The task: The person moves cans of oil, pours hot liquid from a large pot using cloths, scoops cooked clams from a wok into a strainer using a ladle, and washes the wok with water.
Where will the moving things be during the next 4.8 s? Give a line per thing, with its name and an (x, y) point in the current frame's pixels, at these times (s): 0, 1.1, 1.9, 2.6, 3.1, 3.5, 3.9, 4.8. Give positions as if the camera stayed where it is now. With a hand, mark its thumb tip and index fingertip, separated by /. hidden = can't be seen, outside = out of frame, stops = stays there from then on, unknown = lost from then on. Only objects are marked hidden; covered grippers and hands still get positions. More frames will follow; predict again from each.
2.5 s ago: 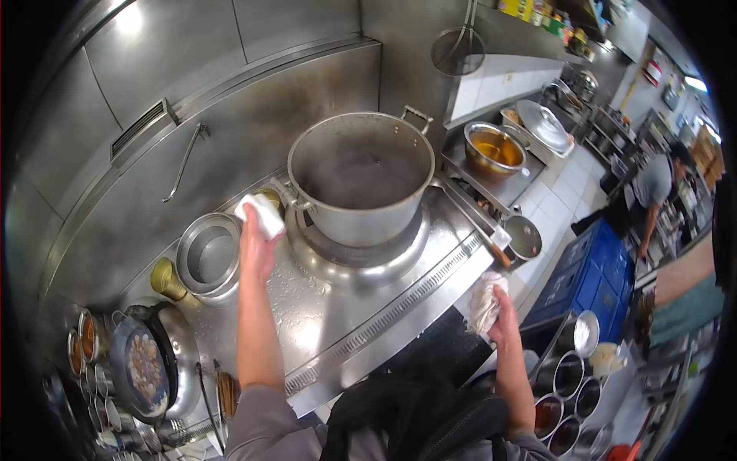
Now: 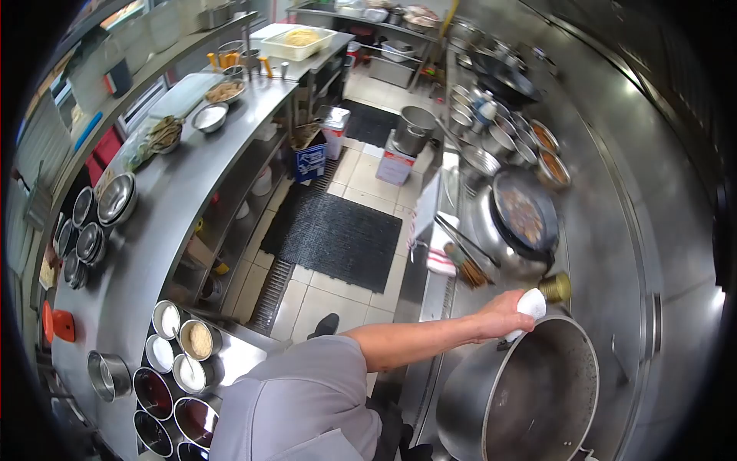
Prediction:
large aluminum stockpot: (521, 394) (360, 103) (384, 85) (397, 85) stops
folded white cloth: (529, 310) (311, 76) (374, 50) (410, 56) (419, 58) (424, 60) (426, 60) (430, 60)
left hand: (522, 308)/(522, 294) (317, 75)/(316, 77) (377, 52)/(375, 54) (412, 57)/(407, 59) (421, 59)/(415, 60) (425, 61)/(418, 61) stops
right hand: (595, 460)/(597, 448) (419, 105)/(420, 107) (418, 111)/(418, 114) (420, 119)/(417, 121) stops

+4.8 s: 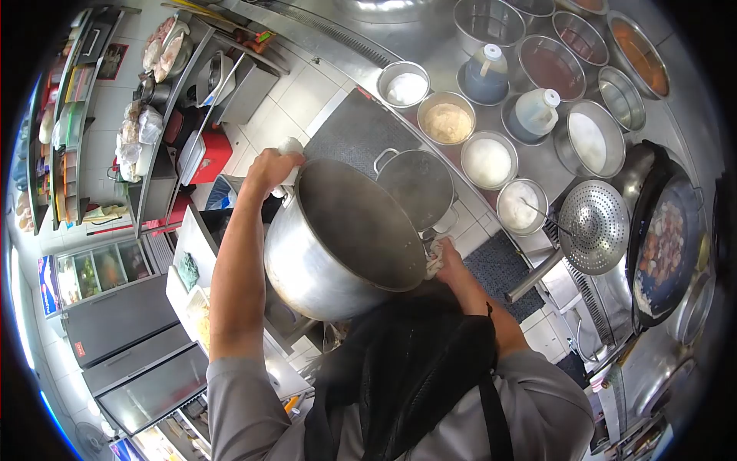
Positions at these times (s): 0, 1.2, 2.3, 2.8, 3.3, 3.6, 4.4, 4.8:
large aluminum stockpot: (343, 240) (339, 244) (340, 239) (326, 277) (330, 355) (386, 378) outside outside
folded white cloth: (289, 150) (294, 149) (316, 132) (235, 253) (260, 352) (295, 361) (548, 437) outside
white cloth with red pattern: (434, 258) (432, 258) (429, 258) (434, 257) (428, 341) (475, 374) outside outside
left hand: (299, 159)/(284, 165) (306, 156)/(288, 158) (317, 138)/(302, 130) (243, 257)/(242, 251) (264, 353)/(264, 342) (304, 365)/(305, 350) (556, 443)/(561, 429) outside/(606, 460)
right hand: (438, 239)/(436, 241) (433, 242)/(430, 246) (430, 240)/(426, 246) (434, 243)/(431, 242) (421, 339)/(428, 324) (469, 380)/(487, 360) outside outside

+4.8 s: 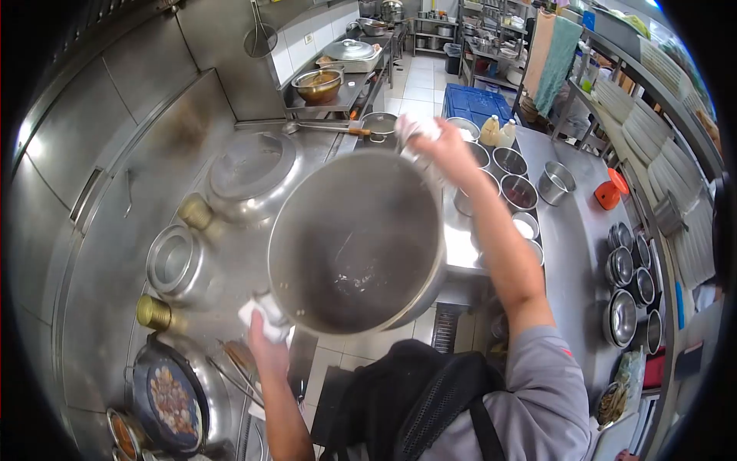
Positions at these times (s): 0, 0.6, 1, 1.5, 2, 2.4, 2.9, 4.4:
large aluminum stockpot: (357, 242) (417, 83) (418, 81) (415, 100) (409, 95) (404, 82) (398, 68) (239, 136)
folded white cloth: (263, 318) (359, 107) (379, 108) (383, 127) (382, 122) (370, 110) (346, 82) (193, 170)
white cloth with red pattern: (417, 131) (437, 22) (409, 31) (382, 55) (366, 55) (387, 36) (431, 24) (275, 66)
left hand: (253, 313)/(264, 299) (357, 100)/(362, 101) (375, 103)/(381, 104) (380, 123)/(388, 123) (379, 119)/(384, 117) (367, 106)/(373, 107) (344, 78)/(346, 80) (186, 164)/(188, 173)
right hand: (414, 142)/(426, 124) (434, 23)/(442, 22) (408, 31)/(414, 29) (383, 54)/(387, 53) (368, 54)/(371, 52) (387, 38)/(391, 35) (427, 25)/(431, 24) (268, 62)/(273, 58)

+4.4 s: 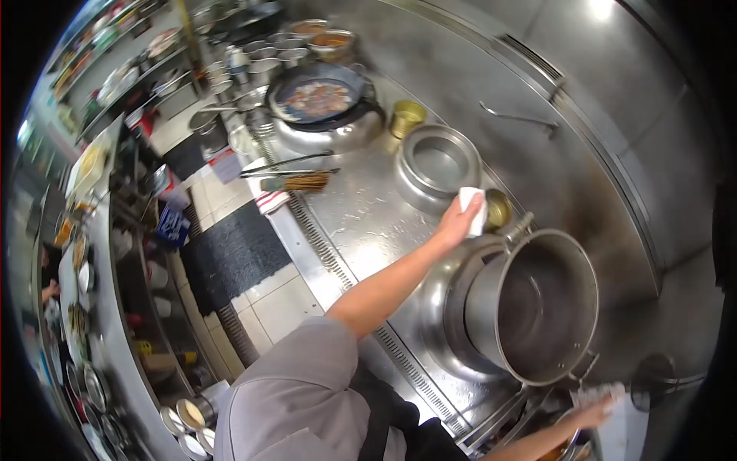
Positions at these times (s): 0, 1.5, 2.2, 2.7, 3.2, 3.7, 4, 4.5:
folded white cloth: (472, 210) (152, 301) (139, 276) (97, 257) (108, 206) (162, 141) (192, 122) (222, 100)
white cloth with red pattern: (599, 400) (165, 226) (168, 224) hidden hidden hidden hidden hidden
left hand: (477, 198)/(476, 203) (147, 294)/(154, 295) (132, 273)/(141, 274) (93, 251)/(100, 255) (103, 201)/(112, 202) (155, 132)/(168, 137) (187, 111)/(198, 119) (222, 103)/(225, 102)
right hand: (610, 393)/(614, 401) (161, 215)/(158, 218) (162, 218)/(161, 226) (127, 264)/(132, 267) (170, 156)/(175, 155) (253, 161)/(259, 158) (257, 155)/(263, 153) (256, 166)/(271, 167)

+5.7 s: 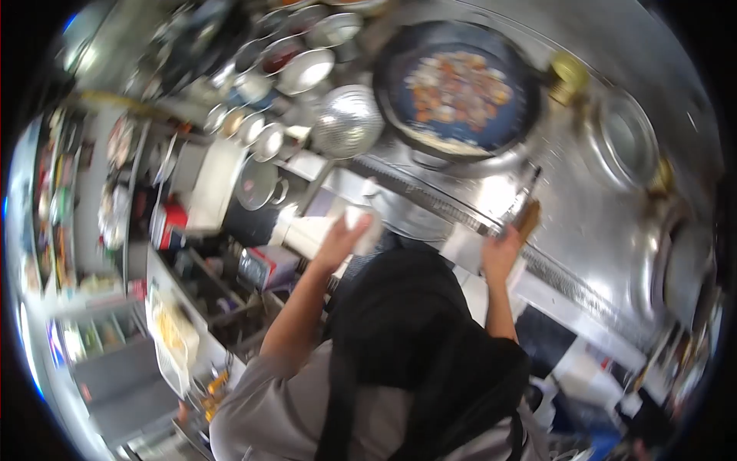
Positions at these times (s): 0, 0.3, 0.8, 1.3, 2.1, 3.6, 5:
folded white cloth: (363, 229) (348, 259) (285, 316) (252, 318) (298, 217) (644, 317) (333, 258)
metal tongs: (518, 205) (555, 184) (307, 215) hidden hidden hidden hidden
ladle with wooden grip: hidden hidden hidden hidden hidden (669, 366) (459, 215)
left hand: (364, 220)/(364, 213) (351, 251)/(353, 250) (282, 305)/(289, 310) (245, 306)/(255, 308) (274, 202)/(304, 199) (655, 306)/(648, 303) (306, 252)/(334, 241)
right hand: (492, 238)/(509, 226) (513, 242)/(532, 214) (264, 236)/(270, 224) (244, 211)/(256, 207) (503, 274)/(510, 273) (642, 372)/(638, 373) (514, 265)/(517, 255)

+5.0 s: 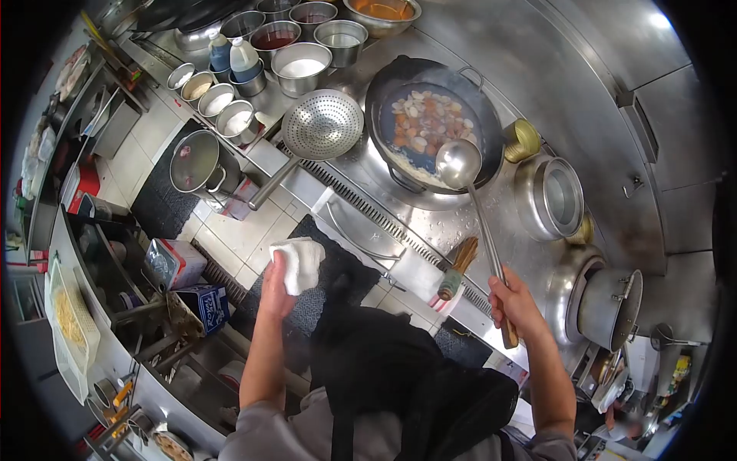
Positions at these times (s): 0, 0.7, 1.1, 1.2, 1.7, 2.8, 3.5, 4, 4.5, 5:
folded white cloth: (299, 263) (269, 251) (300, 243) (315, 233) (374, 188) (397, 185) (391, 176) (377, 169) (364, 176) (350, 184)
ladle with wooden grip: (483, 230) (424, 194) (480, 210) (514, 221) (534, 286) (497, 311) (531, 229) (521, 147) (520, 118) (504, 120)
black wok with clams: (434, 124) (434, 124) (434, 124) (434, 124) (434, 124) (434, 124) (436, 128) (437, 130) (432, 136) (427, 140)
left hand: (272, 251)/(299, 245) (244, 237)/(272, 232) (274, 223)/(305, 224) (294, 212)/(323, 216) (365, 164)/(376, 174) (409, 173)/(410, 175) (403, 176)/(401, 171) (387, 170)/(388, 165) (372, 175)/(376, 172) (359, 185)/(362, 180)
right hand: (493, 280)/(490, 273) (449, 226)/(436, 228) (504, 259)/(481, 248) (530, 278)/(510, 265) (522, 313)/(516, 315) (461, 336)/(465, 340) (493, 276)/(496, 283) (502, 194)/(512, 201) (517, 166)/(529, 167) (514, 165)/(526, 161)

